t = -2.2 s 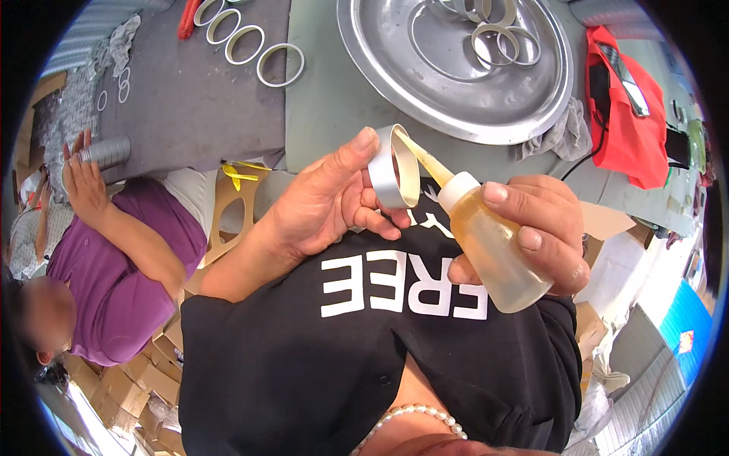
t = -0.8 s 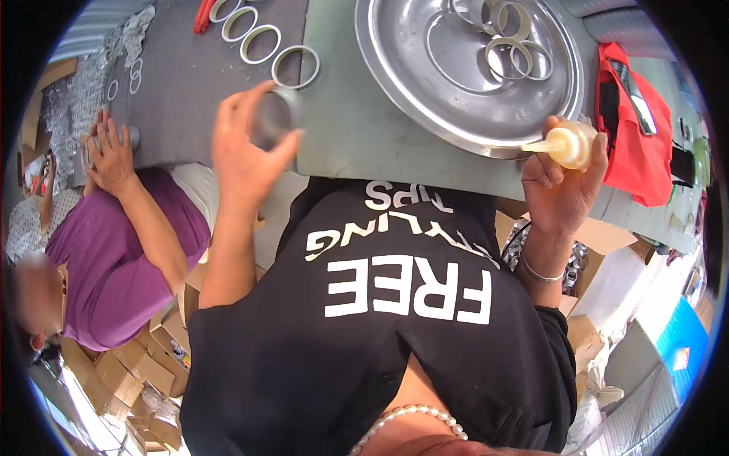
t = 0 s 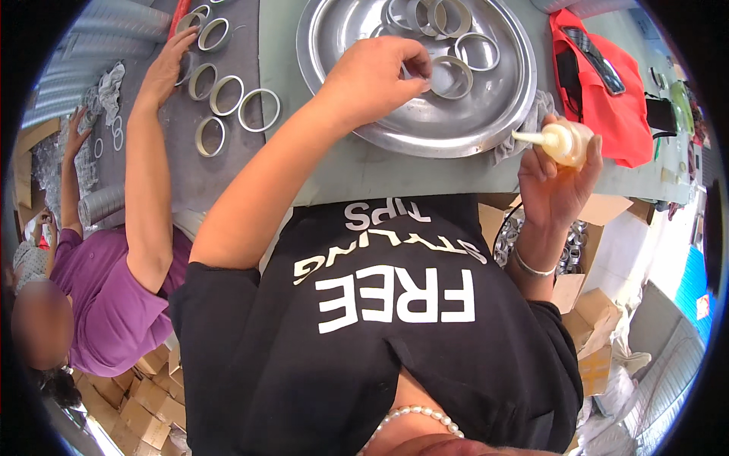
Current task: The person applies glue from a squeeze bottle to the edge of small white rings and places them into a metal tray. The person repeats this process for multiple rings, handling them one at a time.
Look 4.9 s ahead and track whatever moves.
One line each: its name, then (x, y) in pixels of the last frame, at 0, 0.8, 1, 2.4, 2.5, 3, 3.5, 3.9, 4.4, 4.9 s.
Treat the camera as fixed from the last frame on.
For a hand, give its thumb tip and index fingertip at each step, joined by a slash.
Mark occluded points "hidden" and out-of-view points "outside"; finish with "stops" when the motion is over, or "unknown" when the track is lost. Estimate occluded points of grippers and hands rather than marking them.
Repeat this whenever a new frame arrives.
glue squeeze bottle: (564, 142) (570, 140) (576, 140) (529, 237) (536, 227) (548, 142) (564, 132) (582, 151) (564, 151) (556, 147)
white metal ring: (449, 78) (399, 60) (408, 62) (415, 172) (419, 182) (421, 210) (232, 129) stops
white metal ring: hidden hidden hidden hidden hidden hidden hidden hidden (414, 85) (447, 92)
left hand: (432, 90)/(428, 73) (411, 51)/(381, 45) (414, 78)/(400, 40) (408, 220)/(411, 123) (405, 219)/(418, 132) (394, 215)/(413, 166) (266, 127)/(240, 96) (427, 40)/(434, 3) (427, 59)/(388, 87) (404, 103)/(409, 59)
right hand: (604, 142)/(567, 118) (608, 143)/(567, 113) (618, 152)/(577, 115) (490, 265)/(568, 202) (502, 254)/(578, 185) (582, 130)/(534, 102) (597, 129)/(557, 106) (614, 153)/(577, 120) (598, 152)/(564, 123) (582, 146)/(545, 123)

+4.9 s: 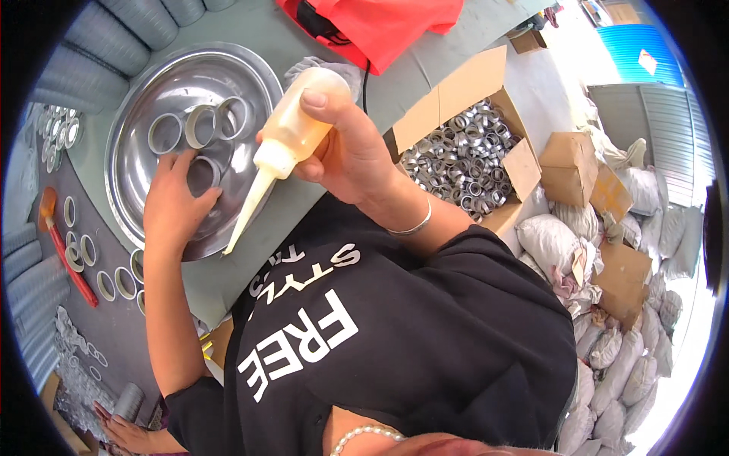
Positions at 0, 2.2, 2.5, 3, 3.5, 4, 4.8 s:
glue squeeze bottle: (301, 120) (325, 82) (321, 81) (311, 88) (351, 91) (277, 254) (288, 175)
white metal ring: (203, 177) (116, 311) stops
white metal ring: (165, 133) (165, 133) (171, 129) (221, 175) (221, 168) (228, 235) (242, 251)
left hand: (213, 192)/(192, 156) (143, 286)/(106, 277) (181, 148)/(173, 112) (195, 202)/(180, 162) (225, 179)/(212, 158) (179, 229)/(236, 213) (252, 264)/(236, 252)
right hand: (315, 92)/(280, 110) (346, 45)/(296, 69) (345, 45)/(296, 61) (337, 57)/(289, 61) (381, 70)/(341, 49) (285, 280)/(258, 218) (284, 191)/(267, 111)

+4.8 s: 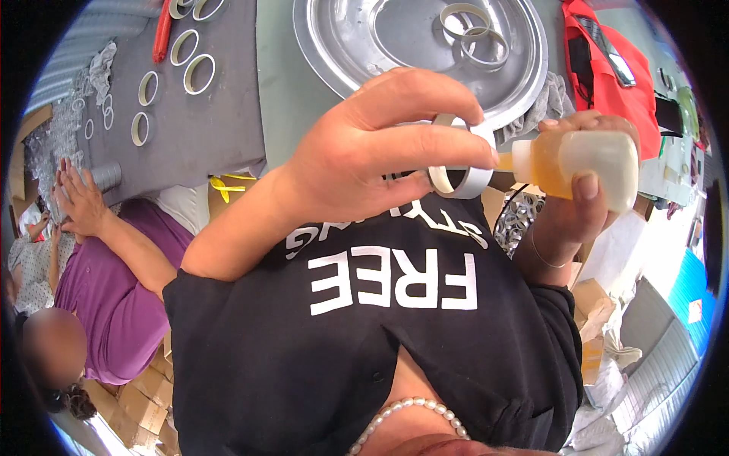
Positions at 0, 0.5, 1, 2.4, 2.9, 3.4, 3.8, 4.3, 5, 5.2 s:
glue squeeze bottle: (573, 166) (580, 119) (601, 133) (541, 220) (550, 223) (586, 174) (560, 100) (582, 118) (560, 215) (544, 208)
white metal ring: (460, 157) (276, 84) (225, 88) stops
white metal ring: (465, 22) (465, 22) (475, 28) (433, 121) (431, 125) (458, 151) (369, 123) (321, 111) (275, 103) (275, 103)
white metal ring: (484, 47) (484, 47) (484, 47) (484, 47) (484, 47) (484, 47) (484, 47) (484, 47) (436, 103) (443, 116)
left hand: (436, 171)/(480, 159) (293, 108)/(271, 57) (451, 41)/(478, 20) (399, 86)/(440, 123) (426, 184)/(433, 73) (428, 149)/(466, 124) (370, 157)/(355, 78) (353, 82)/(350, 39) (392, 54)/(444, 101) (400, 66)/(448, 109)
right hand: (583, 181)/(589, 114) (608, 116)/(573, 88) (634, 141)/(598, 98) (489, 248)/(594, 208) (494, 244)/(600, 203) (596, 195)/(599, 118) (596, 98)/(553, 73) (615, 122)/(583, 95) (521, 237)/(616, 200) (498, 226)/(590, 194)

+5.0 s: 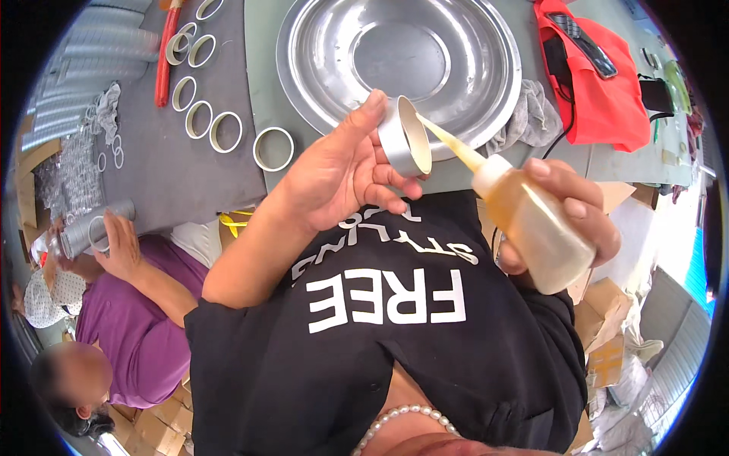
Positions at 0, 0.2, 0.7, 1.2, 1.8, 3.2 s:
glue squeeze bottle: (533, 226) (514, 221) (544, 224) (561, 151) (573, 145) (546, 23)
white metal ring: (406, 137) (412, 149) (429, 158) (446, 193) (422, 228) hidden
left hand: (365, 94)/(421, 129) (372, 105)/(425, 136) (423, 208)/(426, 102) (428, 200)/(458, 187) (414, 254)/(430, 185) (279, 153)/(266, 139)
right hand: (498, 251)/(589, 201) (475, 243)/(557, 202) (500, 238)/(589, 184) (576, 146)/(549, 99) (597, 156)/(574, 125) (554, 34)/(555, 15)

